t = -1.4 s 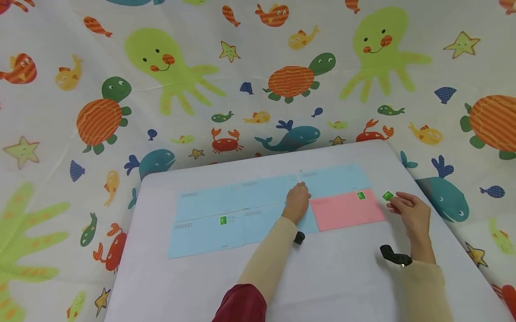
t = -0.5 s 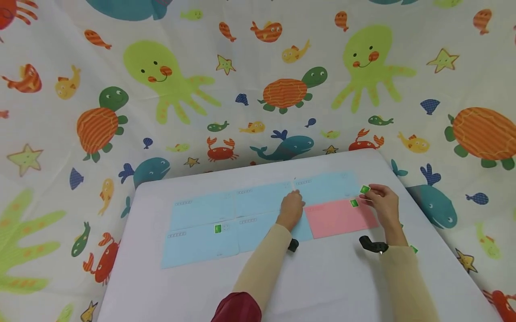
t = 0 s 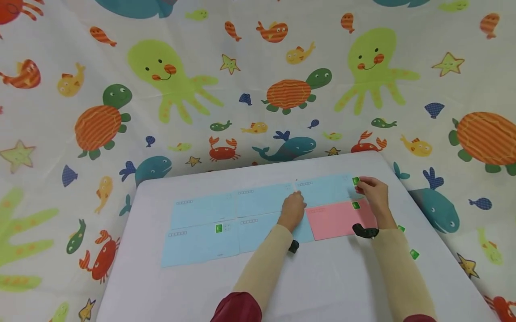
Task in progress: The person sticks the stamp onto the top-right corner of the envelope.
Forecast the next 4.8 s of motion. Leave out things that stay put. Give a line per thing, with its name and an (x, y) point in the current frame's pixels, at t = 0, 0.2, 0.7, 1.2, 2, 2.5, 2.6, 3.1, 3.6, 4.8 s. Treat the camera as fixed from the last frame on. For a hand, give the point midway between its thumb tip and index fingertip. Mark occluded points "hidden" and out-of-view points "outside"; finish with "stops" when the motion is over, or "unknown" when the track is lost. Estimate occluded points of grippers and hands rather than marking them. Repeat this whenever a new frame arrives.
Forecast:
green postage stamp: (356, 181) (353, 176) (343, 178) stops
right hand: (356, 180) (352, 177) (344, 177) (340, 180) (341, 179) (348, 176) (349, 176) (360, 173) (372, 184) (397, 209)

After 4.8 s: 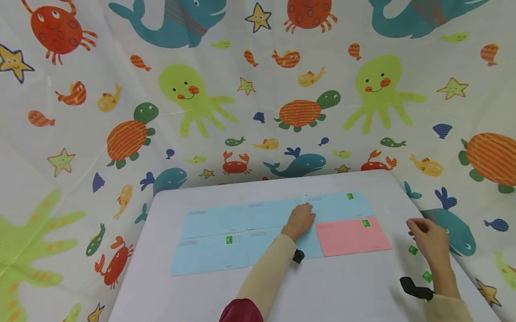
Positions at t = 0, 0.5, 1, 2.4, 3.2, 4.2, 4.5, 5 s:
green postage stamp: (413, 250) (413, 250) (413, 250) (413, 250) (411, 249) (403, 238) (396, 233) (388, 223)
left hand: (309, 212) (302, 206) (282, 210) (242, 218) (245, 224) stops
right hand: (407, 222) (411, 225) (416, 230) (421, 243) (412, 256) (406, 240) (398, 234) (390, 225)

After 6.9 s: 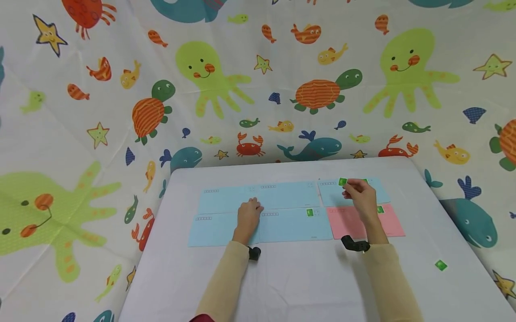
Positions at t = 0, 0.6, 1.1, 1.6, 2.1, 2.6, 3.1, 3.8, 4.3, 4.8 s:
green postage stamp: (343, 182) (334, 179) (327, 176) (319, 177) (313, 176) (307, 180) (304, 184) stops
right hand: (343, 182) (334, 179) (328, 176) (319, 177) (313, 177) (307, 180) (304, 184) (303, 184) (303, 185) (309, 179)

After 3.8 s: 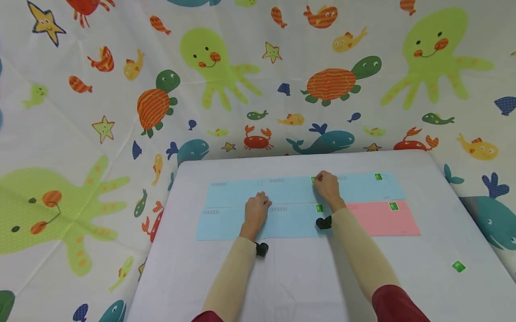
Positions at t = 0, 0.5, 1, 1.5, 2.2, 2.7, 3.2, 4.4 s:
right hand: (314, 180) (313, 180) (320, 175) (329, 173) (348, 180) (369, 188) (391, 202) (435, 227)

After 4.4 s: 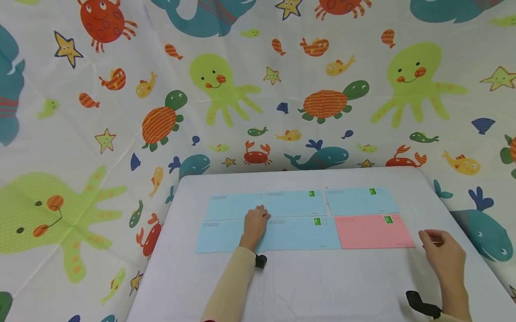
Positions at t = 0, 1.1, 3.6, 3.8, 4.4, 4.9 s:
green postage stamp: (453, 276) (453, 276) (450, 278) (441, 269) (395, 230) (369, 215)
left hand: (265, 214) (264, 213) (206, 215) stops
right hand: (425, 234) (458, 255) (457, 276) (446, 267) (400, 229) (369, 214)

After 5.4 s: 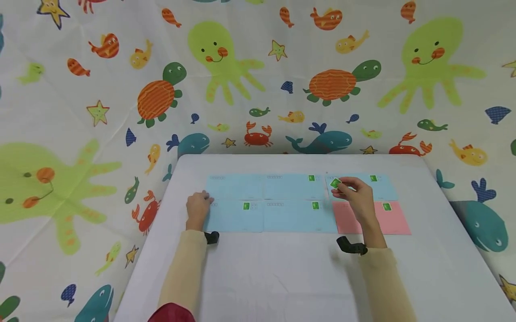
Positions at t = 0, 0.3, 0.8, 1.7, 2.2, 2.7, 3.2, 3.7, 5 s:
green postage stamp: (335, 183) (318, 172) (299, 164) (270, 167) (260, 172) (256, 178) stops
right hand: (336, 181) (316, 172) (298, 164) (269, 168) (257, 173) (253, 178) stops

